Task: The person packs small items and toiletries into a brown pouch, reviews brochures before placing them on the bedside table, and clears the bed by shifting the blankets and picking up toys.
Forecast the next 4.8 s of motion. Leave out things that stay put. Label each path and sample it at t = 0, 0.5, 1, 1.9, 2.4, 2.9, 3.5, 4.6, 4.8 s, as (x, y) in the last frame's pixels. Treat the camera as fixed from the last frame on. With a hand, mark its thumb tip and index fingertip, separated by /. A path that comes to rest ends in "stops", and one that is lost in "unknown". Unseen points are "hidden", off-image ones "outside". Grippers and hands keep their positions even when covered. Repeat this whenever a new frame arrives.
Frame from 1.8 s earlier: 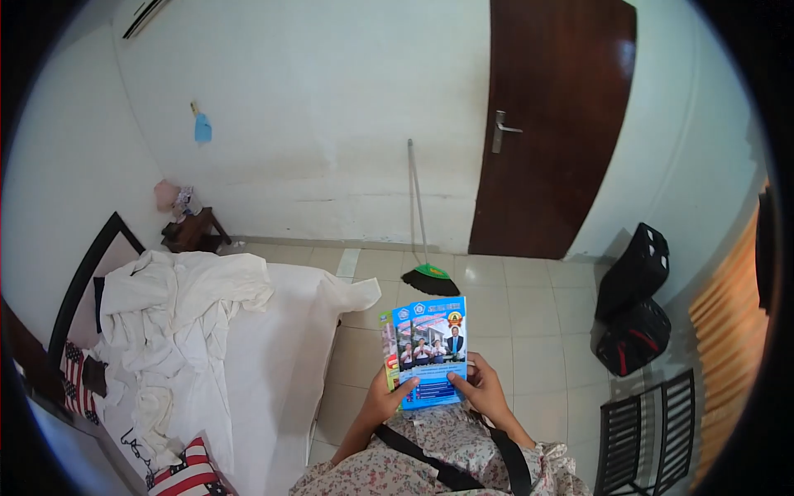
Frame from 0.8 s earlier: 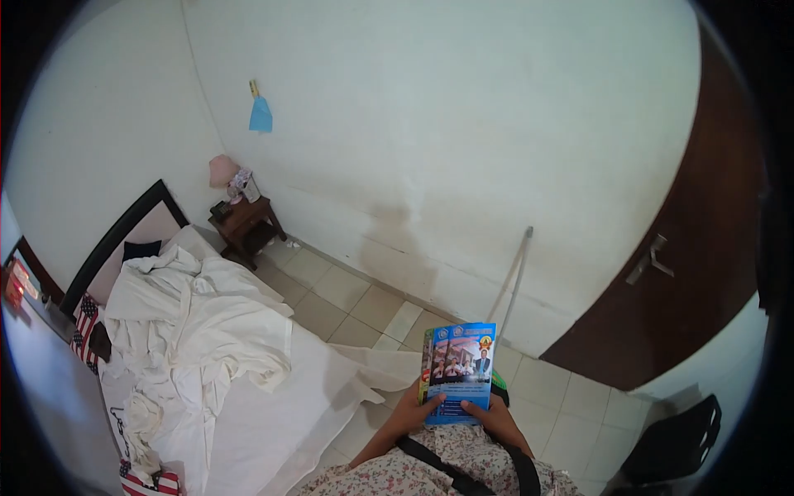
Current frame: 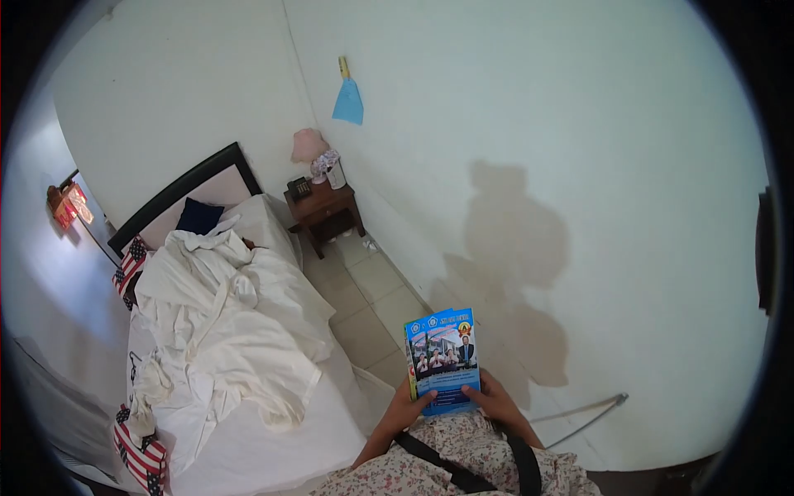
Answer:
stack of blue and green brochures: (443, 360) (387, 282) (330, 209) (289, 168) (289, 144) (287, 140) (291, 157) (287, 194) (287, 200)
left hand: (436, 391)/(427, 368) (383, 311)/(376, 294) (327, 228)/(321, 220) (284, 172)/(285, 173) (282, 148)/(282, 147) (279, 145)/(280, 144) (281, 165)/(280, 165) (281, 198)/(281, 199) (282, 203)/(281, 205)
right hand: (465, 387)/(464, 374) (398, 282)/(399, 274) (337, 206)/(336, 209) (295, 168)/(294, 171) (296, 143)/(296, 145) (290, 138)/(291, 140) (295, 149)/(297, 151) (321, 193)/(329, 188) (322, 187)/(332, 181)

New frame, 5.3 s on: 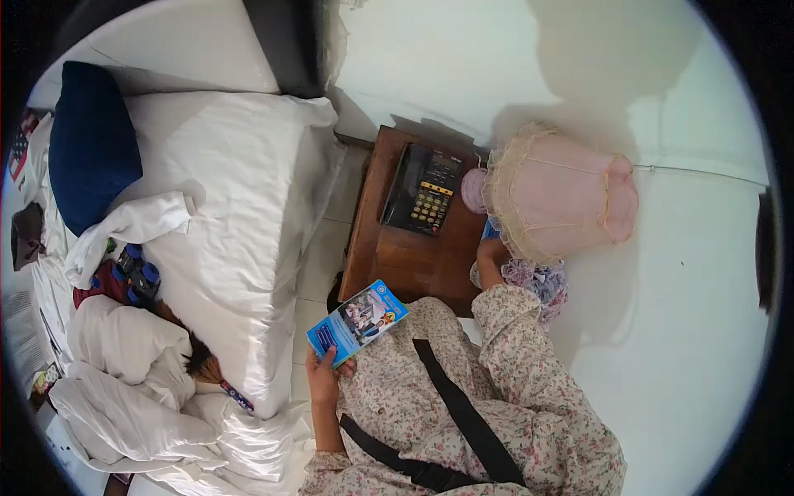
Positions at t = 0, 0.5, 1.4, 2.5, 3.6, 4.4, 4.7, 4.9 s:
stack of blue and green brochures: (357, 322) (355, 322) (368, 324) (479, 300) (431, 280) (445, 285) (439, 283) (428, 278)
clear acrylic brochure holder: (491, 231) (473, 236) (426, 275) (460, 302) (425, 291) (439, 298) (432, 295) (422, 290)
left hand: (333, 347)/(332, 339) (331, 349)/(328, 340) (335, 359)/(329, 349) (437, 312)/(442, 296) (410, 306)/(404, 275) (427, 308)/(421, 263) (414, 302)/(404, 261) (401, 301)/(391, 264)
right hand: (488, 237)/(499, 239) (472, 245)/(475, 240) (425, 310)/(425, 291) (489, 310)/(487, 308) (441, 300)/(444, 290) (448, 308)/(479, 274) (450, 303)/(483, 274) (430, 301)/(455, 273)

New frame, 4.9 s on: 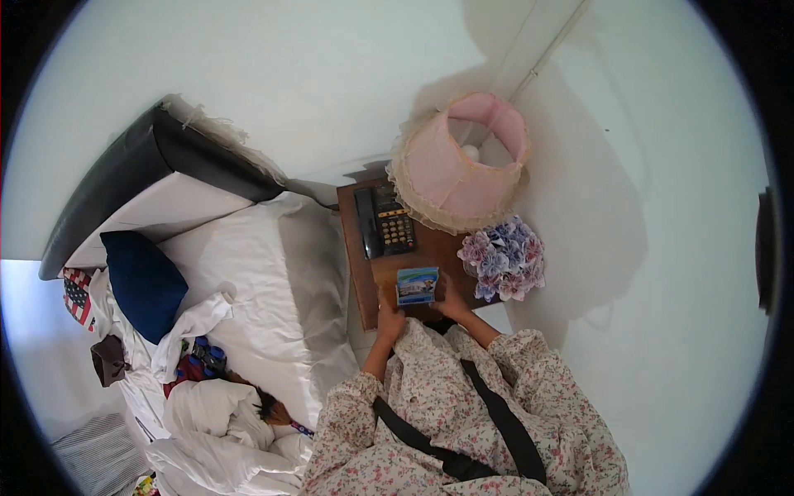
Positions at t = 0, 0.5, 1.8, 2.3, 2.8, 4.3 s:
stack of blue and green brochures: (417, 285) (406, 285) (396, 455) (389, 417) (408, 460) (420, 451)
clear acrylic brochure holder: (417, 296) (409, 296) (415, 474) (410, 446) (416, 464) (424, 449)
left hand: (398, 312)/(378, 286) (395, 316)/(384, 291) (382, 479)/(374, 454) (350, 451)/(350, 419) (360, 467)/(367, 454) (390, 460)/(385, 424)
right hand: (429, 304)/(444, 272) (418, 300)/(420, 275) (579, 443)/(596, 422) (488, 475)/(498, 449) (466, 467)/(478, 449) (474, 465)/(493, 449)

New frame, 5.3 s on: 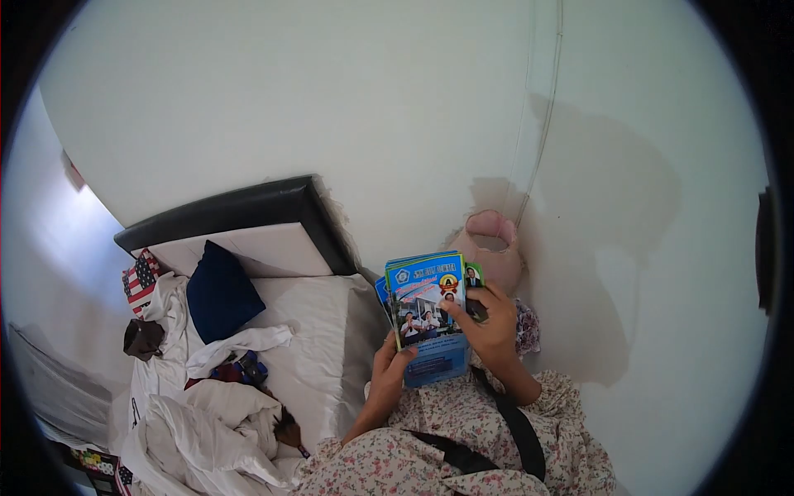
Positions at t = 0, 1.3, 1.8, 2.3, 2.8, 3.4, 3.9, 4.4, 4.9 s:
stack of blue and green brochures: (429, 320) (431, 321) (429, 318) (429, 318) (428, 320) (430, 321) (432, 316) (442, 316) (450, 321)
clear acrylic brochure holder: (434, 365) (435, 363) (432, 360) (432, 359) (432, 359) (434, 359) (438, 359) (444, 359) (449, 360)
left hand: (412, 351)/(412, 324) (410, 358)/(413, 332) (408, 356)/(417, 337) (406, 356)/(414, 336) (408, 355)/(417, 335) (411, 353)/(419, 332) (421, 353)/(424, 332) (432, 355)/(432, 331) (438, 362)/(437, 331)
right hand: (457, 302)/(464, 298) (465, 286)/(452, 281) (496, 271)/(485, 263) (479, 290)/(474, 292) (472, 291)/(470, 289) (629, 305)/(650, 292) (457, 320)/(469, 299) (459, 323)/(479, 254) (473, 296)/(506, 214)

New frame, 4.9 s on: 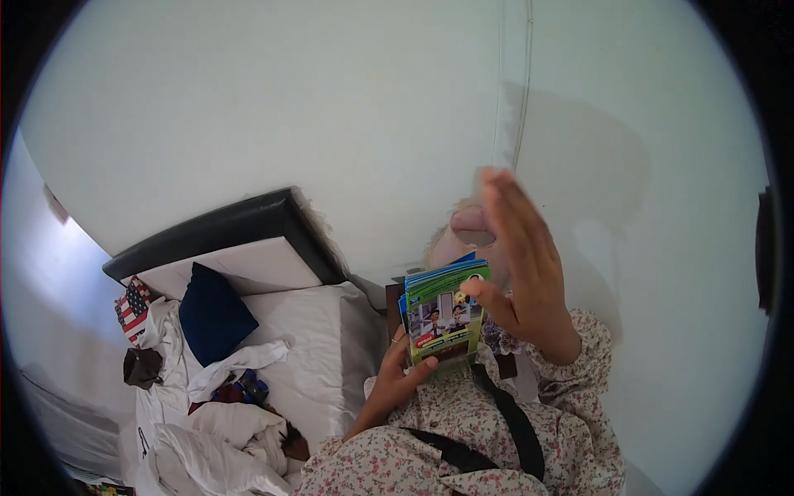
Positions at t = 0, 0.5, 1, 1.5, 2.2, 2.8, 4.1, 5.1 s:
stack of blue and green brochures: (443, 317) (444, 319) (454, 330) (472, 341) (489, 372) (481, 353) (456, 298) (452, 299)
clear acrylic brochure holder: (447, 357) (443, 351) (447, 357) (442, 354) (435, 350) (434, 341) (449, 331) (446, 333)
left hand: (435, 360)/(430, 330) (431, 366)/(423, 334) (434, 364)/(423, 323) (435, 369)/(426, 334) (451, 383)/(436, 351) (441, 369)/(426, 339) (436, 351)/(417, 313) (439, 352)/(430, 316)
right hand: (460, 288)/(485, 198) (493, 287)/(477, 253) (490, 256)/(493, 236) (545, 283)/(556, 255) (525, 344)/(501, 344) (557, 328)/(497, 275) (462, 301)/(461, 279) (459, 296)/(456, 286)

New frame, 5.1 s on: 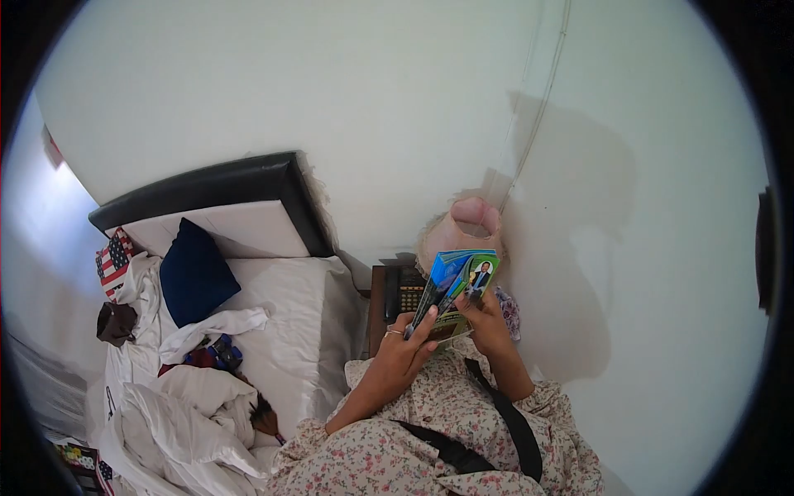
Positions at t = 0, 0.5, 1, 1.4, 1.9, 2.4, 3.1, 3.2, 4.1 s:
stack of blue and green brochures: (453, 294) (453, 293) (452, 291) (453, 287) (430, 296) (412, 311) (448, 322) (451, 316) hidden
clear acrylic brochure holder: (442, 327) (443, 328) (444, 330) (445, 327) (422, 323) (406, 332) (441, 326) (445, 320) hidden
left hand: (432, 346)/(428, 308) (433, 341)/(431, 307) (433, 339)/(442, 305) (434, 336)/(445, 305) (428, 328)/(405, 299) (390, 316)/(375, 305) (415, 358)/(417, 349) (418, 354)/(420, 344) (471, 311)/(469, 306)
right hand: (460, 293)/(457, 281) (461, 292)/(457, 282) (460, 291)/(456, 284) (461, 284)/(456, 279) (439, 312)/(439, 281) (415, 342)/(421, 323) (444, 333)/(455, 328) (446, 325)/(460, 320) (458, 332)/(468, 325)

